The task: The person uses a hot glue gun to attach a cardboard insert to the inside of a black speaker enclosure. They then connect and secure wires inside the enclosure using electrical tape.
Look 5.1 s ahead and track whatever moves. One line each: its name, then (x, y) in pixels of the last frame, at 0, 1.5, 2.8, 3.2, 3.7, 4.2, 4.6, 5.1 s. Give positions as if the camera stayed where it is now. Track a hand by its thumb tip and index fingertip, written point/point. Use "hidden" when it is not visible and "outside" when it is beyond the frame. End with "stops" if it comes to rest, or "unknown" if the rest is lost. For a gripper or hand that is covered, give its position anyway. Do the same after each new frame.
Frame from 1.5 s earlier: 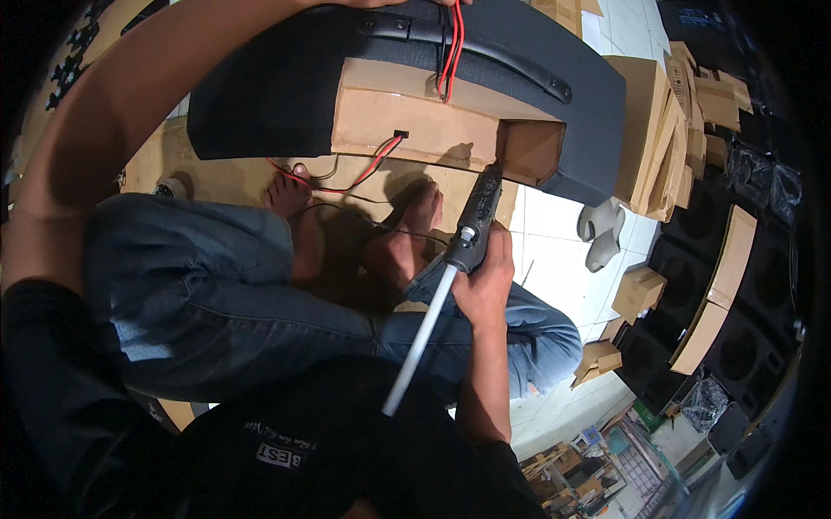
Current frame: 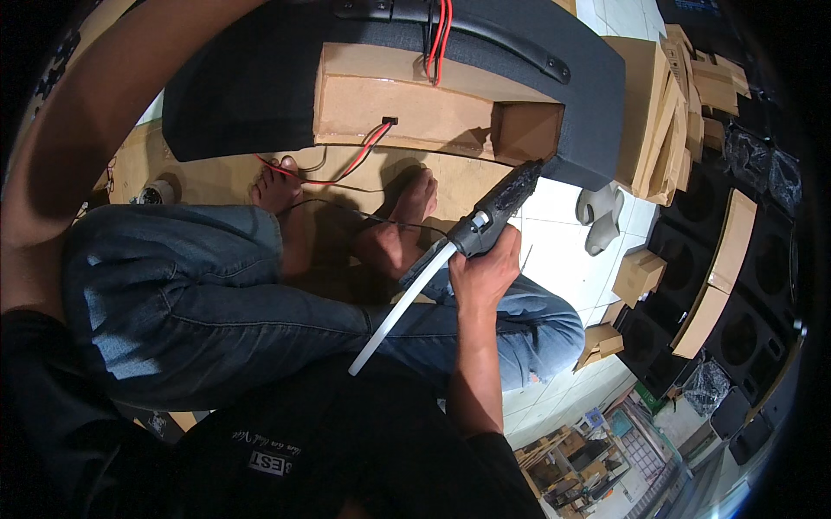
black hot glue gun: (493, 211) (508, 198) (515, 173) (517, 165) (513, 162) (475, 185) (468, 187) (468, 208)
right hand: (468, 229)/(492, 225) (471, 216)/(502, 216) (486, 201)/(508, 196) (489, 193)/(511, 186) (483, 190)/(511, 182) (460, 218)/(476, 205) (433, 226)/(444, 205) (442, 236)/(465, 221)

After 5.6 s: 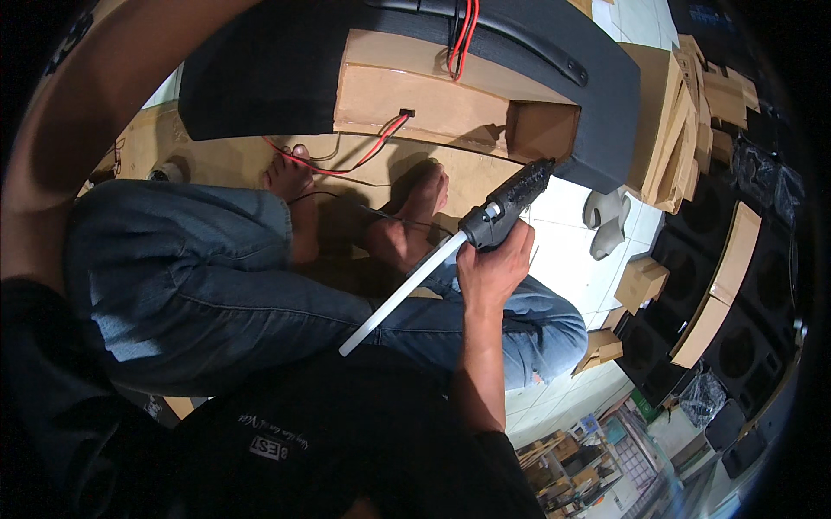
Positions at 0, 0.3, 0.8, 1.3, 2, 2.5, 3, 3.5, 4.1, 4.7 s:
black hot glue gun: (505, 205) (503, 205) (502, 206) (492, 206) (452, 206) (453, 211) (448, 204) (457, 198) (413, 186) (415, 194)
black speaker enclosure: (426, 73) (425, 72) (425, 72) (422, 72) (465, 75) (465, 75) (465, 75) (465, 75) (446, 63) (438, 66)
red and black wire bundle: (465, 36) (464, 36) (462, 35) (463, 36) (409, 30) (375, 117) (376, 118) (461, 53) stops
left hand: outside outside outside outside (393, 1)/outside (325, 191)/(333, 165) (329, 216)/(334, 187) (513, 97)/(520, 49) (360, 6)/outside (454, 13)/outside
right hand: (474, 225)/(506, 219) (473, 224)/(503, 220) (470, 222)/(503, 217) (464, 231)/(492, 223) (428, 249)/(477, 215) (428, 252)/(466, 217) (427, 248)/(461, 216) (421, 232)/(441, 207) (384, 220)/(373, 212) (381, 234)/(386, 226)

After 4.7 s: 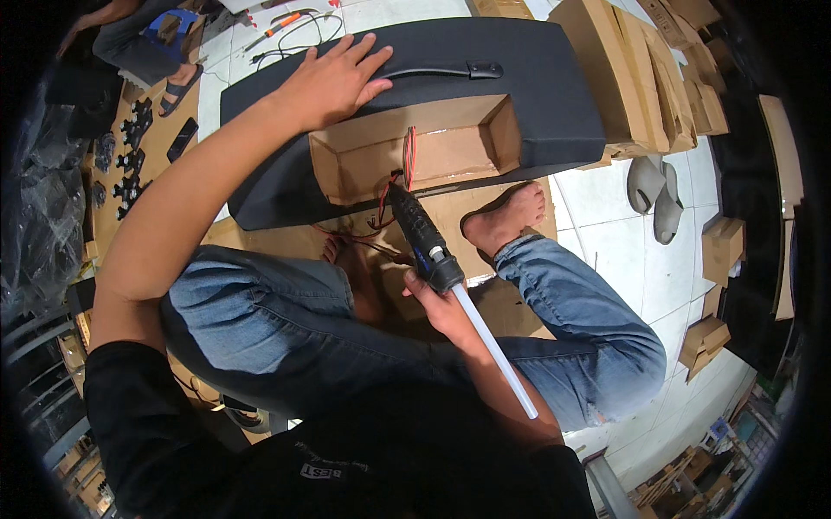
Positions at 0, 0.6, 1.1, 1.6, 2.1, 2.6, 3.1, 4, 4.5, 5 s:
black hot glue gun: (423, 236) (425, 228) (421, 207) (379, 152) (369, 131) (363, 124) (362, 122) (370, 118) (382, 117) (395, 114)
black speaker enclosure: (413, 126) (411, 96) (413, 98) (402, 99) (405, 105) stops
left hand: (381, 84)/(382, 47) (382, 26)/(382, 10) (378, 30)/(382, 9) (383, 32)/(384, 9) (382, 30)/(378, 8) stops
right hand: (402, 276)/(409, 270) (403, 269)/(407, 249) (398, 247)/(409, 215) (421, 174)/(390, 132) (408, 152)/(384, 121) (401, 138)/(379, 113) (397, 136)/(381, 112) (400, 136)/(387, 110) (406, 136)/(401, 110) (421, 135)/(414, 109)

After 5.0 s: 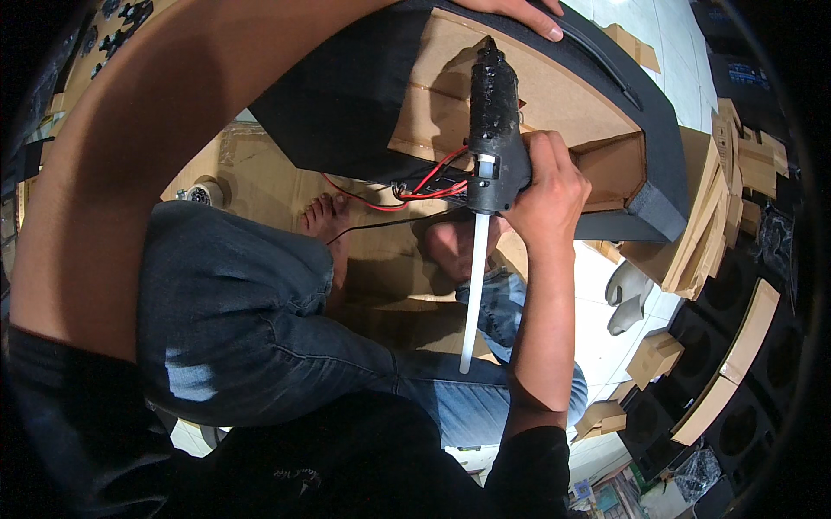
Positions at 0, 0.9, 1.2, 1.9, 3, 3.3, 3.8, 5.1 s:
black hot glue gun: (495, 130) (525, 157) (504, 134) (504, 131) (521, 138) (523, 143) (537, 145) (568, 158)
right hand: (506, 169)/(522, 143) (521, 199)/(548, 164) (511, 181)/(529, 148) (504, 174)/(530, 149) (514, 180)/(541, 154) (514, 180)/(543, 162) (527, 180)/(553, 169) (552, 195)/(576, 180)

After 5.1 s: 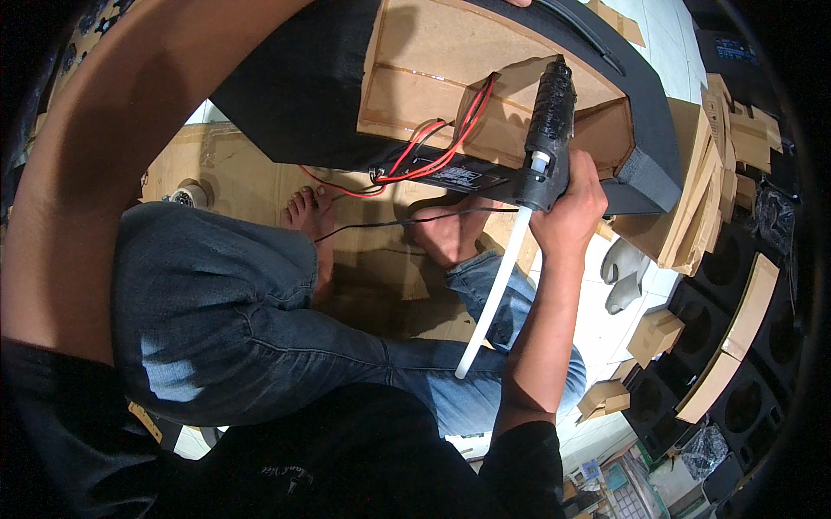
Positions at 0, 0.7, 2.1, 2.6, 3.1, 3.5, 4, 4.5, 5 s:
black hot glue gun: (549, 134) (569, 143) (584, 145) (586, 145) (527, 145) (483, 145) (446, 98) (455, 97) (467, 100)
right hand: (535, 173)/(559, 156) (552, 173)/(568, 173) (553, 172)/(571, 174) (553, 168)/(571, 173) (502, 182)/(528, 164) (467, 183)/(495, 153) (455, 138)/(472, 107) (455, 138)/(479, 108) (462, 139)/(487, 117)

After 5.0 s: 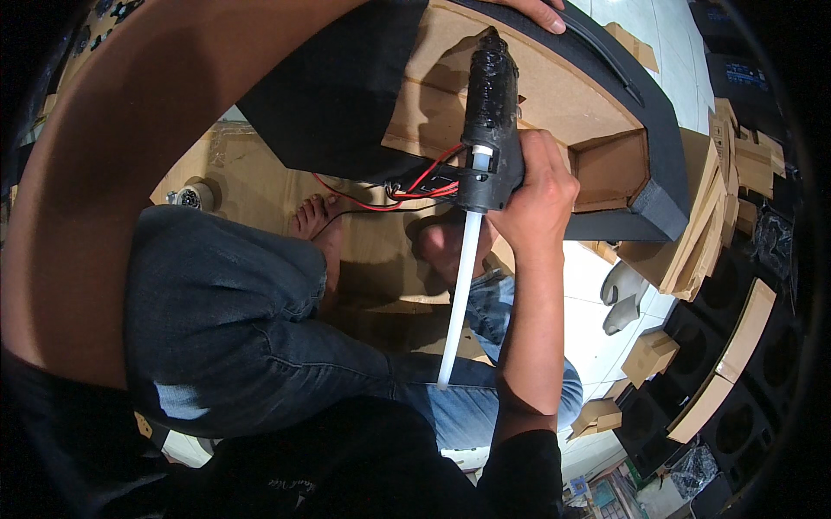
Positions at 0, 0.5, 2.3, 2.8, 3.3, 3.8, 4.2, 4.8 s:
black hot glue gun: (491, 123) (501, 129) (458, 107) (469, 109) (487, 115) (497, 127) (503, 190) (437, 295)
black speaker enclosure: (483, 104) (484, 104) hidden (481, 103) (482, 103) (481, 103) (491, 111) (499, 117)
left hand: (555, 32)/outside (517, 60)/(517, 24) unknown
right hand: (483, 162)/(510, 142) (491, 169)/(517, 146) (459, 142)/(479, 114) (459, 147)/(488, 122) (480, 152)/(503, 133) (489, 164)/(512, 147) (484, 220)/(520, 194) (418, 332)/(431, 300)

